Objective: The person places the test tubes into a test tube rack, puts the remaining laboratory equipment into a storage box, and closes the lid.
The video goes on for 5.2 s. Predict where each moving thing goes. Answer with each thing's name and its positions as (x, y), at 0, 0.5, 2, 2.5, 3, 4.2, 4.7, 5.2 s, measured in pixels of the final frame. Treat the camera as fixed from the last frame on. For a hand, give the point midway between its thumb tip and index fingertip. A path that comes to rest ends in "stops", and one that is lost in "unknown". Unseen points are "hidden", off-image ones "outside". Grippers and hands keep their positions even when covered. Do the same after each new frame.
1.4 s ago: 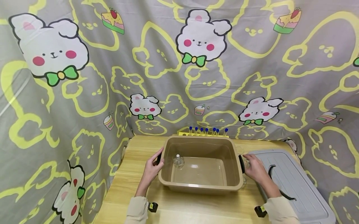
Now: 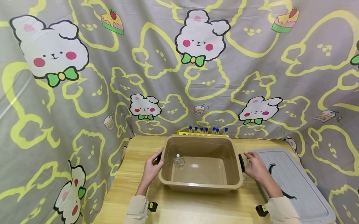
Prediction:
large clear glass beaker: (246, 161) (249, 160) (251, 152) (245, 145) (232, 141) (199, 148) (194, 151) (191, 156)
right hand: (247, 162) (248, 161) (255, 150) (248, 143) (234, 138) (198, 145) (193, 150) (191, 153)

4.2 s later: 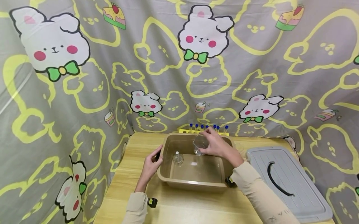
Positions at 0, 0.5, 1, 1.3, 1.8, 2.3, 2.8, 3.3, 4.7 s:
large clear glass beaker: (200, 146) (195, 148) (192, 154) (192, 155) (192, 157) stops
right hand: (200, 142) (194, 148) (192, 150) (193, 153) (191, 155) (190, 156) (189, 157) (190, 155) (228, 145)

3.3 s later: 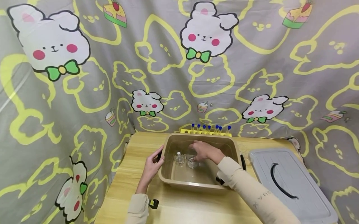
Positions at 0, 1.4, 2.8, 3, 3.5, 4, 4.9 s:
right hand: (191, 156) (231, 146) (250, 170) (249, 174) (247, 179) stops

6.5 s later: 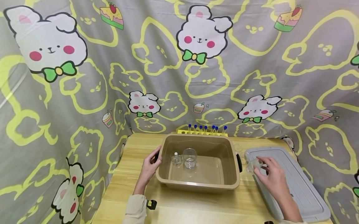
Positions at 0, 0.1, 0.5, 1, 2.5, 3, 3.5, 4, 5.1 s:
small clear glass bottle: (253, 166) (253, 165) (251, 159) (242, 152) (213, 141) (210, 147) (205, 153) (205, 153) (203, 157)
right hand: (258, 164) (258, 163) (257, 157) (247, 149) (213, 139) (211, 146) (208, 150) (207, 151) (204, 154)

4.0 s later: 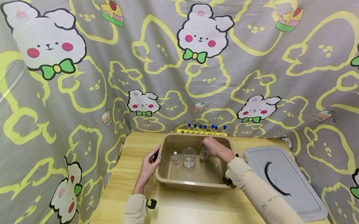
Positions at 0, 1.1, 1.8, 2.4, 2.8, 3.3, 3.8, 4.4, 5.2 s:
right hand: (206, 151) (203, 154) (203, 155) (206, 151) (210, 145) (223, 133) (236, 136) (238, 146) (236, 149)

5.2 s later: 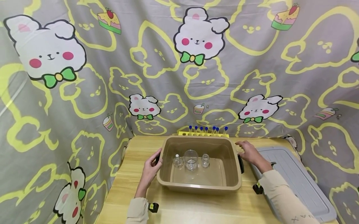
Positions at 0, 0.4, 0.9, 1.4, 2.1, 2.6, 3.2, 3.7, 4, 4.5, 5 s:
small clear glass beaker: (240, 150) (240, 150) (241, 149) (242, 145) (244, 140) (243, 138) (235, 139) (224, 144) (221, 144) (215, 144) (203, 147)
right hand: (238, 149) (238, 150) (240, 148) (241, 143) (244, 138) (243, 135) (233, 135) (222, 140) (217, 140) (211, 142) (198, 146)

